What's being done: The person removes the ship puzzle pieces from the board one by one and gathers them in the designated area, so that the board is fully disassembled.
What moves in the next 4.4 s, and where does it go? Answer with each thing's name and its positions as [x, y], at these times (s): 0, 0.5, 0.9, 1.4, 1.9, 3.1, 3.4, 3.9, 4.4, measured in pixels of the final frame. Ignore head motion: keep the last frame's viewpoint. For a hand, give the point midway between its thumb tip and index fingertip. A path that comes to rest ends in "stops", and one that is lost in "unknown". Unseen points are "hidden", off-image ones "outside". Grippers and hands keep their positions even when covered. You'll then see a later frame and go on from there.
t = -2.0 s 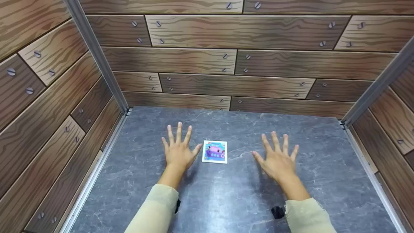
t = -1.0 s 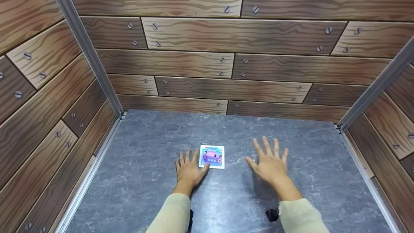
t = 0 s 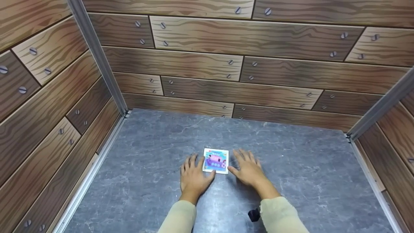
right hand: [237, 160] [224, 155] [219, 154] stops

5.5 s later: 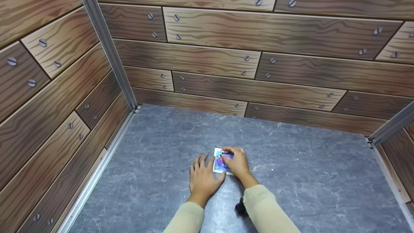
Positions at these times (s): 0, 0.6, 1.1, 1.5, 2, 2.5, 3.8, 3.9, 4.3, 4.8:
blue and white corner puzzle piece: [220, 153] [221, 152] [225, 151] [232, 153] [251, 157] [266, 163] stops
right hand: [228, 155] [229, 154] [232, 153] [239, 154] [257, 159] [272, 164] stops

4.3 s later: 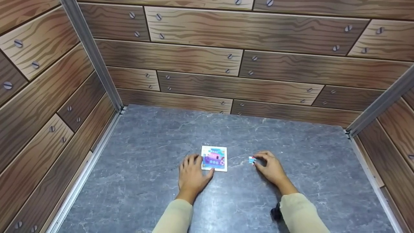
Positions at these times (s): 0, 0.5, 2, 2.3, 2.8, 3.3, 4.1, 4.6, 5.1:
right hand: [258, 161] [259, 161] [235, 153] [220, 152] stops

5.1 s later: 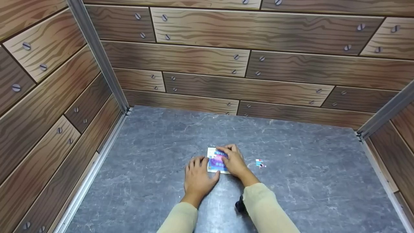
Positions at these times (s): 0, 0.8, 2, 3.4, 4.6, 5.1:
blue and pink edge puzzle piece: [220, 153] [220, 153] [221, 153] [222, 153] [227, 157] [246, 167]
right hand: [225, 154] [224, 154] [226, 154] [226, 154] [230, 159] [250, 167]

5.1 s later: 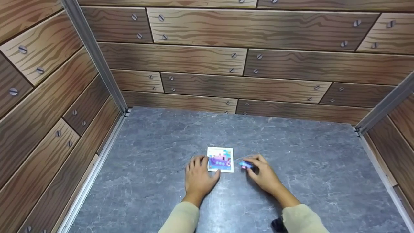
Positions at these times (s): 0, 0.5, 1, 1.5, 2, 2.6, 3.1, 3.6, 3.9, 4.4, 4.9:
blue and pink edge puzzle piece: [246, 165] [270, 162] [275, 163] stops
right hand: [250, 165] [275, 163] [279, 163] [280, 163] [280, 163] [280, 162] [290, 159] [279, 152] [260, 151] [235, 156] [231, 158]

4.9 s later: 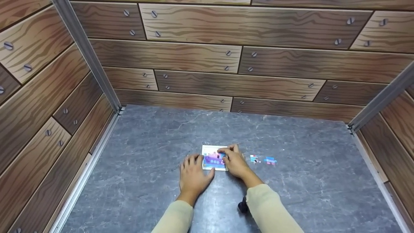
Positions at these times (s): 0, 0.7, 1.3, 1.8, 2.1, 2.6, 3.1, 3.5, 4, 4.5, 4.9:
turquoise corner puzzle piece: hidden hidden [222, 151] [223, 151] [223, 151] [223, 151] [223, 151] [223, 152] [225, 153] [231, 153] [254, 156]
right hand: [226, 156] [226, 156] [227, 153] [228, 152] [228, 153] [229, 152] [229, 151] [229, 152] [231, 153] [237, 153] [259, 156]

